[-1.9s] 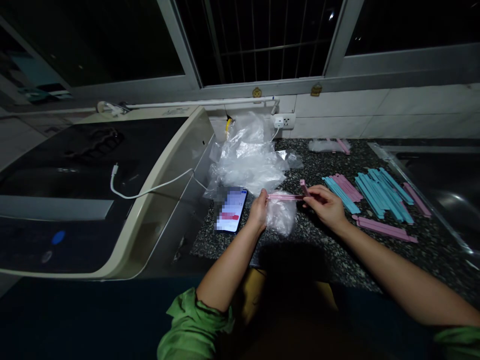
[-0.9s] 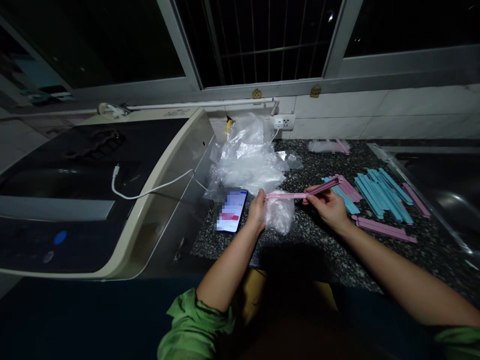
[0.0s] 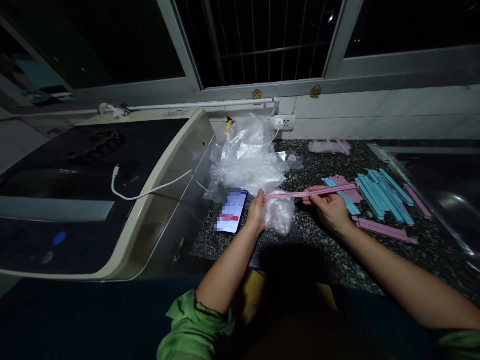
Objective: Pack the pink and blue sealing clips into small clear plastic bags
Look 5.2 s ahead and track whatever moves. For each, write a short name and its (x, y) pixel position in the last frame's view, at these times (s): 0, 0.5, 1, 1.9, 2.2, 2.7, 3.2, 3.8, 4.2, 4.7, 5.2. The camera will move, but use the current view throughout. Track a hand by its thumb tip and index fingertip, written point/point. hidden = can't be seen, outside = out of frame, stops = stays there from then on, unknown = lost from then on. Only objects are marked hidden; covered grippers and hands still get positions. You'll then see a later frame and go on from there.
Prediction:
pink sealing clip: (309, 194) (308, 196) (312, 197) (316, 194) (317, 194) (313, 197) (310, 200) (308, 200) (304, 199) stops
small clear plastic bag: (279, 213) (278, 214) (280, 211) (266, 199) (274, 200) (286, 208) (283, 209) stops
left hand: (263, 185)/(272, 197) (263, 187)/(270, 198) (273, 191)/(277, 195) (261, 193)/(259, 191) (268, 192)/(264, 191) (283, 198)/(279, 196) (279, 199)/(277, 201) (279, 196)/(277, 200) (279, 196)/(275, 199) (279, 196)/(276, 198) (280, 196)/(279, 201)
right hand: (310, 194)/(308, 191) (306, 198)/(305, 193) (304, 198)/(308, 195) (308, 193)/(312, 192) (309, 192)/(313, 191) (306, 196)/(310, 193) (301, 200)/(305, 198) stops

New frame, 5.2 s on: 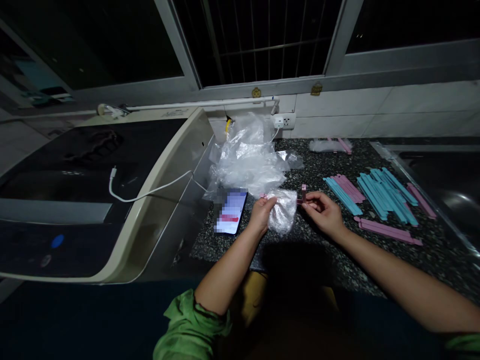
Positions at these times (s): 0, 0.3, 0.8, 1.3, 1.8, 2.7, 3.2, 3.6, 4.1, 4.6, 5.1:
pink sealing clip: (301, 200) (298, 195) (291, 196) (288, 199) (287, 198) (286, 199) (288, 202) stops
right hand: (301, 204)/(304, 199) (301, 204)/(303, 200) (300, 205)/(301, 202) (300, 204)/(299, 202) (300, 204)/(298, 202) (300, 204)/(297, 203) (298, 207)/(298, 199) (296, 210)/(296, 208) stops

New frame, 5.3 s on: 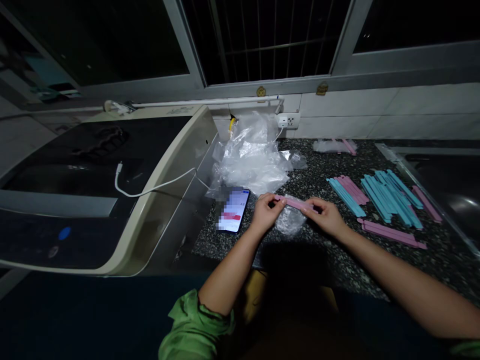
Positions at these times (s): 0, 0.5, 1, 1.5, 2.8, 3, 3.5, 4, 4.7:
pink sealing clip: (294, 202) (298, 198) (303, 194) (298, 206) (283, 193) (280, 193) (284, 195) (298, 191) (337, 156)
small clear plastic bag: (290, 218) (294, 213) (298, 209) (295, 221) (287, 208) (287, 208) (287, 207) (292, 206) (325, 162)
left hand: (284, 200)/(283, 203) (286, 202)/(283, 209) (288, 206)/(283, 214) (290, 205)/(285, 209) (274, 192)/(272, 198) (274, 193)/(271, 198) (277, 194)/(273, 200) (290, 185)/(288, 191) (323, 159)/(323, 157)
right hand: (300, 208)/(301, 210) (304, 204)/(305, 204) (308, 199)/(308, 200) (301, 210)/(302, 209) (296, 218)/(300, 221) (297, 213)/(299, 214) (306, 200)/(303, 193) (311, 199)/(310, 195) (344, 165)/(347, 165)

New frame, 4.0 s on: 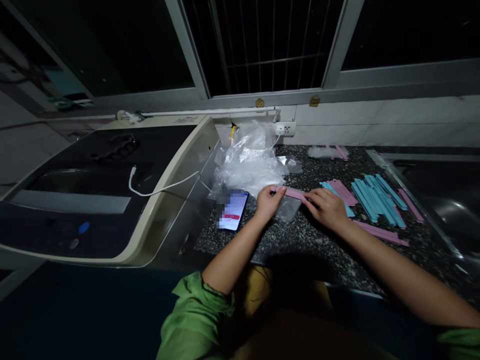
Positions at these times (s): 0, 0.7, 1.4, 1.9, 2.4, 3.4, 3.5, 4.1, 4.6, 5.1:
pink sealing clip: (292, 193) (329, 162) (340, 150) stops
small clear plastic bag: (287, 207) (319, 167) (330, 152) (327, 151) stops
left hand: (285, 187)/(282, 193) (316, 164)/(316, 162) (335, 160)/(321, 150) (330, 162)/(326, 156) (333, 193)/(346, 194) (301, 223)/(302, 224) (286, 211)/(287, 210) (264, 200)/(260, 191) (264, 203)/(260, 198) (265, 194)/(264, 189)
right hand: (304, 200)/(303, 196) (335, 169)/(339, 169) (339, 156)/(345, 158) (337, 155)/(343, 158) (300, 153)/(302, 156) (269, 190)/(268, 181) (268, 194)/(267, 184) (238, 174)/(237, 169) (226, 178)/(225, 176) (230, 169)/(233, 169)

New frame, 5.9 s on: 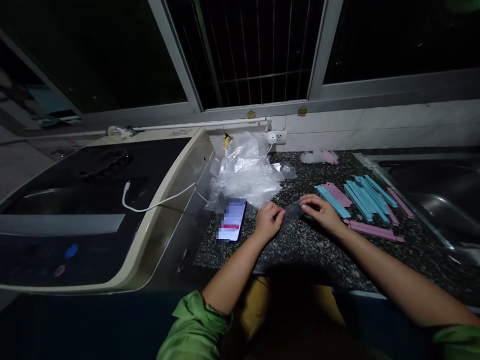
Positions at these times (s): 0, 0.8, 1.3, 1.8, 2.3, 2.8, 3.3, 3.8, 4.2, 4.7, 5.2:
small clear plastic bag: (293, 212) (296, 212) (293, 204) (296, 198) (294, 206) (292, 208) (292, 208) (299, 218) (292, 226) stops
left hand: (283, 210)/(284, 214) (283, 209)/(284, 216) (284, 205)/(280, 213) (290, 216)/(284, 204) (281, 209)/(281, 209) (278, 206)/(280, 209) (276, 208)/(276, 214) (289, 223)/(287, 226) (287, 213)/(285, 217) stops
right hand: (300, 206)/(300, 206) (306, 202)/(305, 204) (307, 201)/(307, 204) (312, 197)/(312, 200) (305, 206)/(305, 206) (307, 207)/(305, 208) (308, 206)/(307, 207) (308, 206)/(306, 207) (303, 216)/(300, 217) (296, 218)/(296, 220) (297, 217)/(297, 220)

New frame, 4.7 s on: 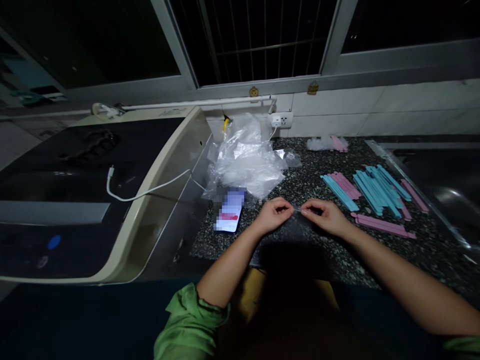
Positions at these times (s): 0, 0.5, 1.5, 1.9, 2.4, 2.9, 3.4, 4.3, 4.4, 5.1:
left hand: (294, 209)/(293, 213) (292, 207)/(291, 211) (270, 196)/(260, 189) (291, 206)/(289, 208) (290, 208)/(290, 213) (291, 209)/(290, 212) stops

